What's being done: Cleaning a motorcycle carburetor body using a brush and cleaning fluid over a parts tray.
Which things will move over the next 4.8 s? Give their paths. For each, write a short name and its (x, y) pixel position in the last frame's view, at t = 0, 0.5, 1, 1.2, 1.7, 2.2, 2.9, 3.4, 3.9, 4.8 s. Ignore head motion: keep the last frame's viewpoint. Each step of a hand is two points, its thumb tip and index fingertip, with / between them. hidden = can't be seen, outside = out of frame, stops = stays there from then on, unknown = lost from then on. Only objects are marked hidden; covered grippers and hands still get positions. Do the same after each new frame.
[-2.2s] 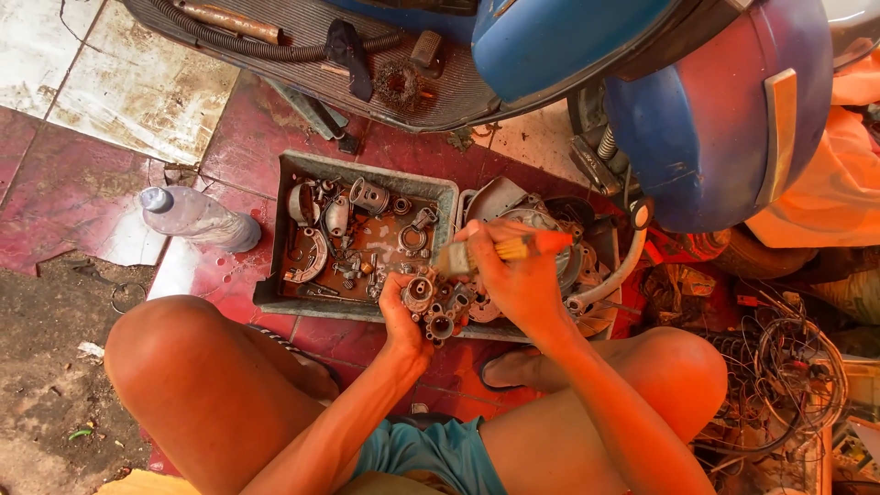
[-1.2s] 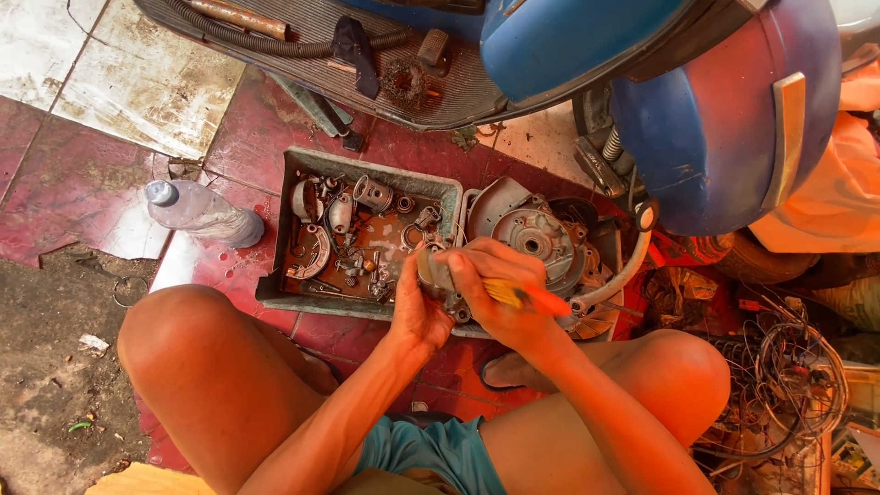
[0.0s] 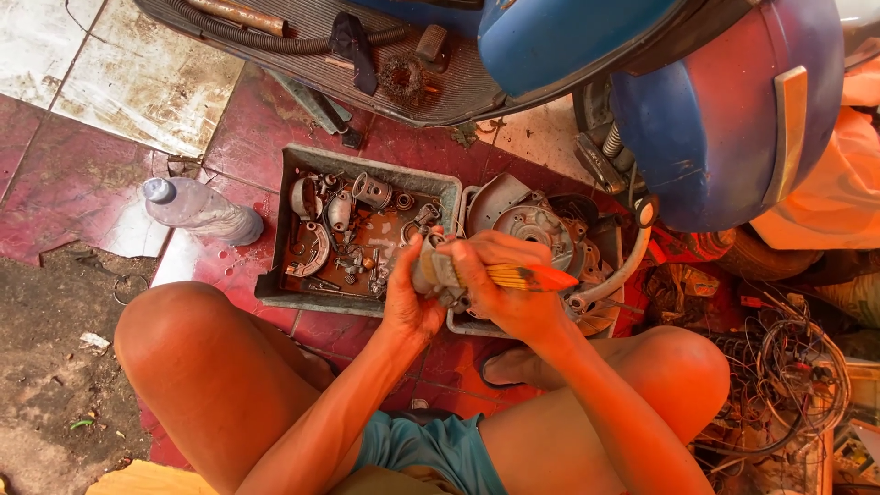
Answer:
grey metal carburetor body: (435, 268) (426, 267) (429, 272) (438, 280) (439, 274) (438, 282) (441, 273) (443, 286) (430, 276) (425, 253)
yellow paintbrush with red tip: (495, 275) (497, 271) (508, 258) (504, 257) (516, 268) (482, 283) (471, 285) (483, 270) (496, 284) (523, 271)
left hand: (413, 236)/(438, 231) (389, 227)/(426, 239) (390, 226)/(412, 235) (411, 232)/(425, 248) (408, 238)/(422, 255) (412, 243)/(430, 268) (413, 242)/(428, 266) (419, 251)/(434, 256) (404, 245)/(424, 248) (390, 228)/(425, 217)
right hand: (456, 242)/(446, 252) (457, 242)/(441, 245) (478, 219)/(456, 225) (474, 224)/(454, 235) (487, 220)/(462, 218) (444, 247)/(427, 251) (439, 265)/(434, 283) (443, 239)/(451, 274) (456, 277)/(444, 272) (521, 243)/(489, 238)

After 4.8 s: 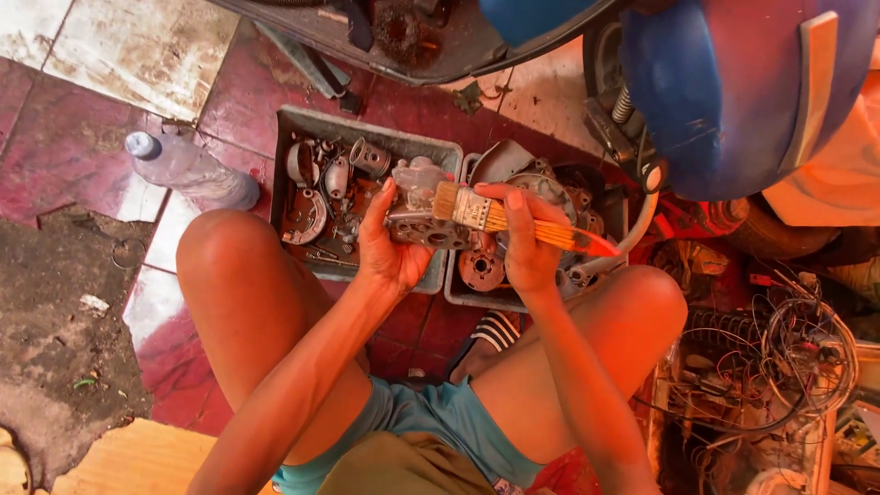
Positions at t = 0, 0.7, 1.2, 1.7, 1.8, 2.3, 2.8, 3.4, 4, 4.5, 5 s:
grey metal carburetor body: (421, 206) (403, 216) (399, 224) (401, 228) (403, 229) (401, 232) (396, 229) (386, 226) (383, 228) (384, 227) (380, 218)
yellow paintbrush with red tip: (520, 224) (469, 237) (445, 211) (450, 204) (438, 212) (432, 224) (436, 215) (428, 221) (431, 225) (437, 227) (443, 223)
left hand: (385, 177)/(422, 170) (368, 192)/(402, 187) (370, 197)/(376, 203) (365, 200)/(374, 208) (376, 205)/(381, 209) (379, 199)/(385, 208) (371, 195)/(386, 208) (352, 209)/(384, 205) (347, 205)/(382, 200) (336, 210)/(380, 202) (320, 204)/(393, 182)
right hand: (520, 194)/(486, 190) (425, 218)/(417, 212) (423, 188)/(408, 195) (429, 175)/(413, 179) (406, 190)/(396, 202) (400, 204)/(393, 214) (410, 187)/(398, 196) (388, 196)/(386, 227) (405, 201)/(386, 196) (407, 203)/(392, 196) (421, 196)/(399, 189)

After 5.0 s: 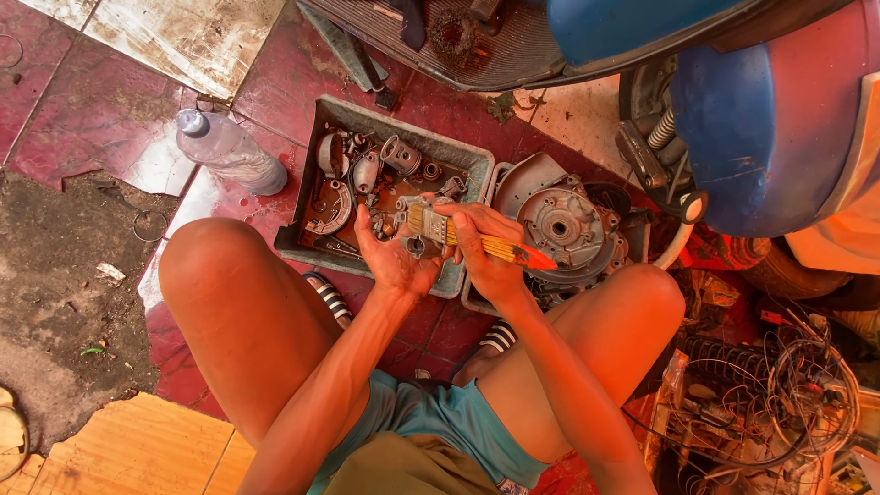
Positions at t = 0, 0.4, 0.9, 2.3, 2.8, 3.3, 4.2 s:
grey metal carburetor body: (410, 227) (412, 224) (419, 220) (413, 227) (410, 229) (421, 224) (433, 224)
yellow paintbrush with red tip: (480, 241) (488, 246) (498, 241) (464, 263) (468, 270) (490, 255) (514, 221)
right hand: (461, 211)/(439, 203) (467, 217)/(446, 206) (485, 212)/(461, 201) (440, 236)/(419, 229) (446, 244)/(421, 242) (481, 226)/(453, 220) (519, 193)/(483, 189)

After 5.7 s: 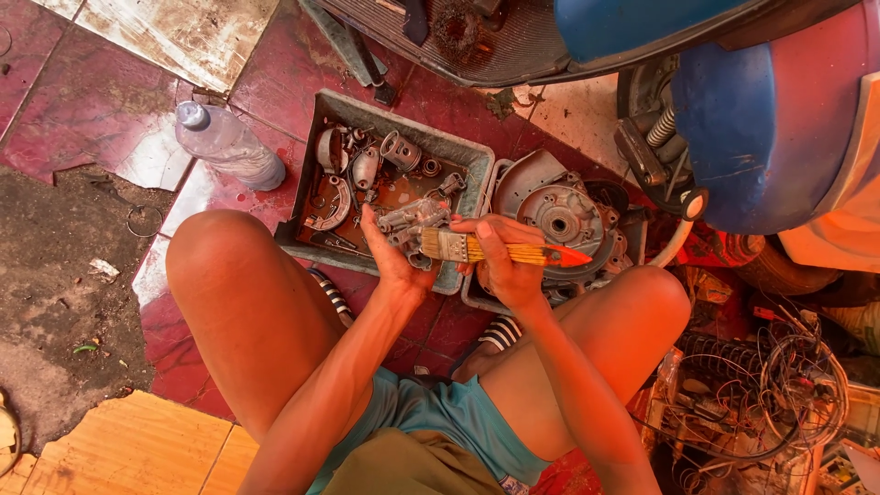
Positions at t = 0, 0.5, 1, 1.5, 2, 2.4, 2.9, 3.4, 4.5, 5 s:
yellow paintbrush with red tip: (505, 250) (502, 239) (496, 236) (506, 233) (512, 236) (508, 243) (524, 233) (504, 253) (475, 256) (474, 266)
left hand: (362, 198)/(420, 199) (345, 209)/(402, 203) (350, 210)/(414, 210) (355, 196)/(422, 198) (359, 211)/(437, 188) (382, 208)/(436, 187) (374, 200)/(422, 185) (358, 194)/(403, 184) (390, 190)/(416, 202) (367, 191)/(409, 196)
right hand: (483, 220)/(462, 225) (486, 211)/(457, 217) (491, 207)/(460, 219) (508, 205)/(470, 213) (517, 206)/(477, 210) (502, 214)/(474, 218) (508, 204)/(478, 204) (485, 220)/(467, 211) (453, 233)/(435, 230) (446, 242)/(432, 243)

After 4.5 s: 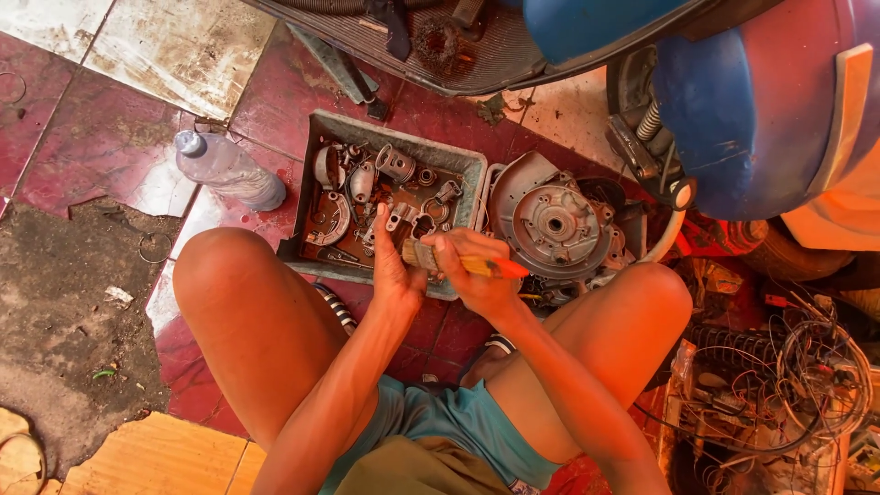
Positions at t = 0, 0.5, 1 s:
left hand: (381, 203)/(409, 213) (360, 206)/(403, 208) (359, 211)/(402, 212)

